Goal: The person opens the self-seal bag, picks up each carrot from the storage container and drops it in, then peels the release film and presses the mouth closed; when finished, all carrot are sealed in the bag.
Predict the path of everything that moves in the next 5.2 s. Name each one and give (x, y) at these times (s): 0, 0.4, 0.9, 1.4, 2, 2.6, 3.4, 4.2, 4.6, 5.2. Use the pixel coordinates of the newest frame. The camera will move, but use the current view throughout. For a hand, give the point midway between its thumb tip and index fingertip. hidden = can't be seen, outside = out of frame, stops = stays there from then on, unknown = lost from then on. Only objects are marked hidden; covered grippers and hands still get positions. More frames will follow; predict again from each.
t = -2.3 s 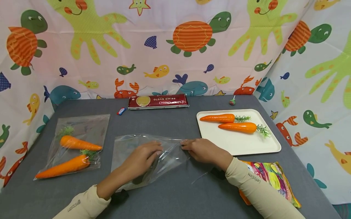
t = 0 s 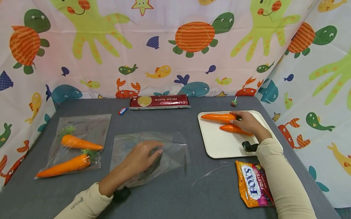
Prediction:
orange toy carrot: (223, 118) (219, 116) (210, 125) (202, 137) (188, 146) (177, 153) (173, 156) (168, 163) stops
right hand: (230, 117) (227, 115) (219, 123) (212, 134) (197, 143) (187, 148) (183, 148) (180, 148) (196, 140) (218, 129)

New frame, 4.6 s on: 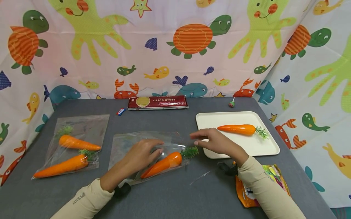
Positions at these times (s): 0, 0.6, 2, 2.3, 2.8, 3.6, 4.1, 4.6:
orange toy carrot: (240, 130) (240, 130) (240, 130) (239, 128) (237, 128) (222, 130) (209, 137) (204, 138)
right hand: (193, 140) (216, 129) (249, 127) (247, 130) (245, 130) (231, 131) (220, 136) (215, 138)

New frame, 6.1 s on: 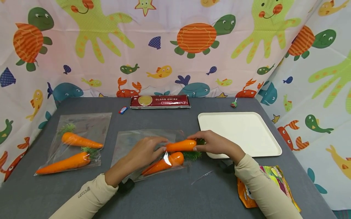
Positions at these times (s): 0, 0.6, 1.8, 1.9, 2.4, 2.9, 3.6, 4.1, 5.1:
orange toy carrot: (168, 162) (168, 162) (168, 162) (168, 162) (168, 162) (168, 162) (168, 162) (172, 159) (194, 135)
orange toy carrot: (183, 146) (176, 148) (171, 149) (169, 150) (169, 150) (169, 150) (169, 150) (169, 147) (180, 133)
clear self-seal plastic bag: (150, 154) (150, 154) (150, 153) (150, 154) (150, 153) (150, 154) (151, 153) (155, 153) (174, 137)
left hand: (169, 145) (169, 145) (170, 145) (170, 144) (172, 143) (174, 128) (179, 127) (176, 122) (162, 107)
right hand: (191, 143) (184, 146) (185, 143) (189, 144) (194, 171) (189, 168) (188, 167) (193, 161) (211, 118)

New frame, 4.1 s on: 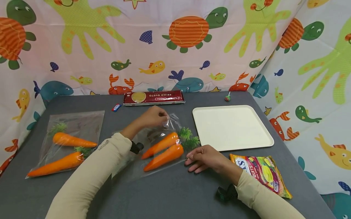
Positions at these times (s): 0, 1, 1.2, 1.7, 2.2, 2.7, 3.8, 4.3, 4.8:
orange toy carrot: (168, 156) (190, 130) (191, 123) (184, 127) (183, 133) (178, 134) (169, 136) (175, 134) (178, 136)
orange toy carrot: (164, 144) (175, 129) (176, 125) (168, 129) (164, 132) (160, 137) (154, 147) stops
clear self-seal plastic bag: (151, 150) (169, 133) (172, 126) (169, 124) (169, 125) (168, 126) (163, 129) stops
left hand: (170, 119) (156, 104) (154, 106) (148, 105) (143, 105) (143, 107) (151, 106) (154, 106) (160, 109)
right hand: (189, 157) (206, 113) (206, 108) (204, 104) (210, 101) (208, 102) (176, 96) (158, 100) (162, 99)

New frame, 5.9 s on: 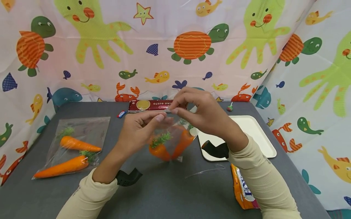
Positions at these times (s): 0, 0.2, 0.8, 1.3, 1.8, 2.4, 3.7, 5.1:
orange toy carrot: (184, 142) (184, 142) (183, 142) (182, 142) (182, 142) (181, 143) (181, 143) (190, 148)
clear self-seal plastic bag: (169, 135) (170, 135) (169, 135) (169, 135) (169, 135) (169, 136) (169, 136) (177, 136)
left hand: (168, 117) (168, 117) (171, 118) (171, 118) (171, 117) (173, 118) stops
right hand: (173, 112) (178, 108) (175, 108) (174, 109) (173, 112) (175, 108) (176, 113) (189, 100)

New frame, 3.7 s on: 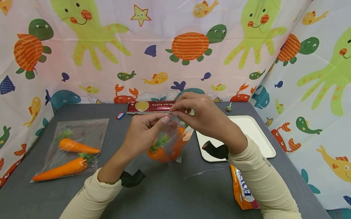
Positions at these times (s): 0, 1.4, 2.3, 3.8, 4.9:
orange toy carrot: (179, 144) (188, 149) (179, 148) (164, 148) (161, 148)
orange toy carrot: (157, 153) (160, 151) (149, 152) (133, 151) (130, 151)
clear self-seal plastic bag: (167, 137) (175, 136) (167, 135) (152, 133) (150, 132)
thin clear release film strip: hidden (185, 111) (183, 109) (201, 116) (214, 118)
left hand: (173, 119) (172, 118) (158, 113) (139, 110) (134, 109)
right hand: (174, 114) (187, 101) (194, 105) (211, 119) (232, 120)

